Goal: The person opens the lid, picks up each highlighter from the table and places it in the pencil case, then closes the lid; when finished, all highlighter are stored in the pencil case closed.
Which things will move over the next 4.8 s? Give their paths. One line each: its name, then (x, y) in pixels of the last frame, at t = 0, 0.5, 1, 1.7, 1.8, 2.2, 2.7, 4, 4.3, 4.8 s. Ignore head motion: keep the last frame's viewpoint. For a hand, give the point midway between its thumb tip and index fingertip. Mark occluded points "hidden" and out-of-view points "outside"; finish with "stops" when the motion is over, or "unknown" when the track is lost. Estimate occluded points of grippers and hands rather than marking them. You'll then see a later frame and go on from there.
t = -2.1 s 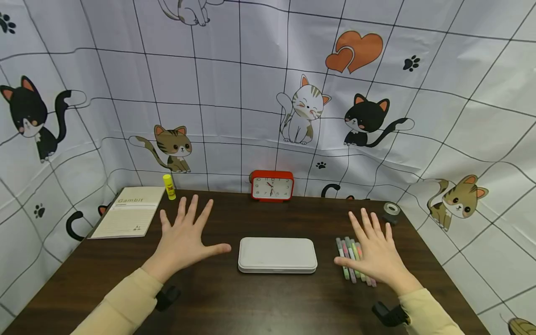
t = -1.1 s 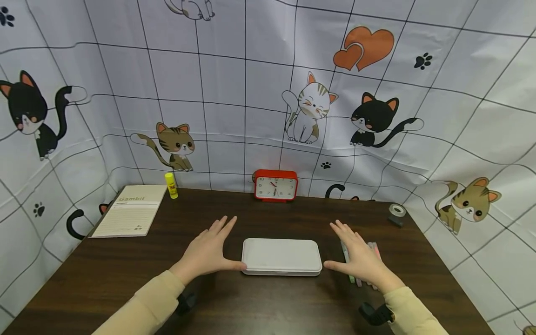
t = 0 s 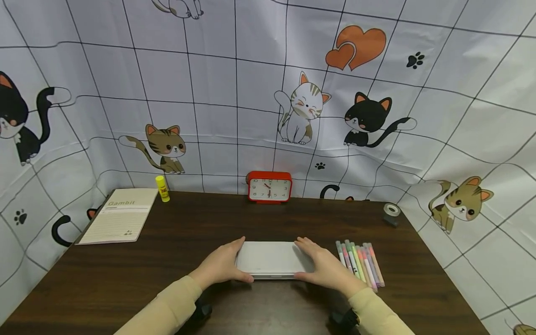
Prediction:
right hand: (290, 257) (277, 262) (271, 265) (272, 264) (272, 264) (272, 264) (273, 265) (274, 264) (274, 262) (279, 263)

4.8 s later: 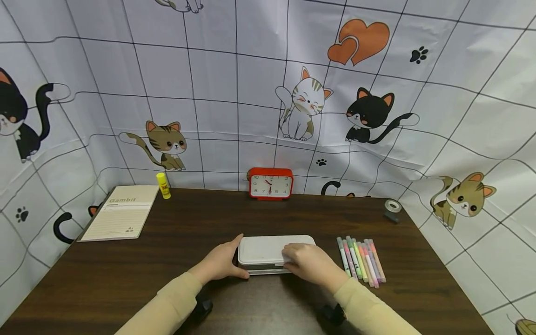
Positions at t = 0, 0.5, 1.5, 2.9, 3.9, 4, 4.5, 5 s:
right hand: (281, 260) (287, 260) (288, 252) (301, 232) (303, 221) stops

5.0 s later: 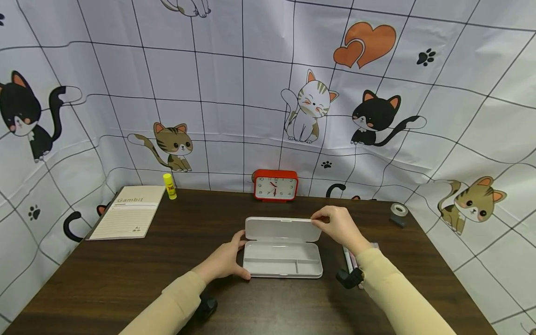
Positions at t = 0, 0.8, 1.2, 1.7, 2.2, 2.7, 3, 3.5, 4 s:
right hand: (308, 221) (307, 216) (306, 215) (306, 215) (307, 216) (313, 212) (336, 223) (366, 247) (381, 263)

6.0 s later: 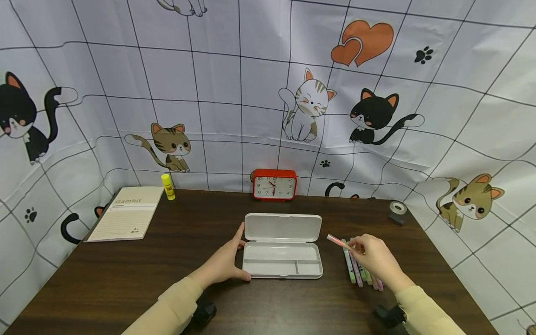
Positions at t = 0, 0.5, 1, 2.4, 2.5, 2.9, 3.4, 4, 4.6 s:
orange highlighter: (343, 245) (314, 245) (287, 246) (282, 251) stops
right hand: (346, 250) (316, 247) (287, 246) (314, 242) (320, 242) (348, 249) (371, 259) (380, 261) (385, 262)

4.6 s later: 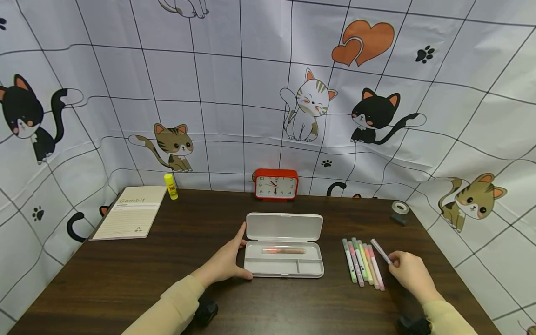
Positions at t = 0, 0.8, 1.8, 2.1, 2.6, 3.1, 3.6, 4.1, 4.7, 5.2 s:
purple highlighter: (384, 254) (351, 244) (305, 248) (295, 250) (288, 255) stops
right hand: (387, 262) (354, 250) (310, 250) (300, 251) (293, 250) (305, 249) (324, 250) (345, 253) (369, 261) (371, 264)

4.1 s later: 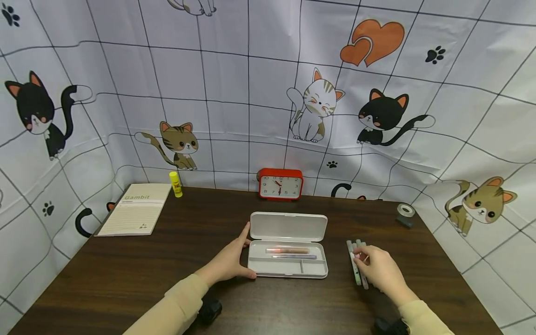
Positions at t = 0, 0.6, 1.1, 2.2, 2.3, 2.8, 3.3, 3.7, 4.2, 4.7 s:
pink highlighter: (380, 269) (380, 269) (382, 273) (387, 263) (387, 262) (373, 259) (354, 254) (338, 252) (315, 249) (295, 249)
right hand: (350, 255) (374, 264) (375, 267) (386, 266) (384, 265) (370, 261) (353, 257) (337, 254) (315, 251) (294, 249)

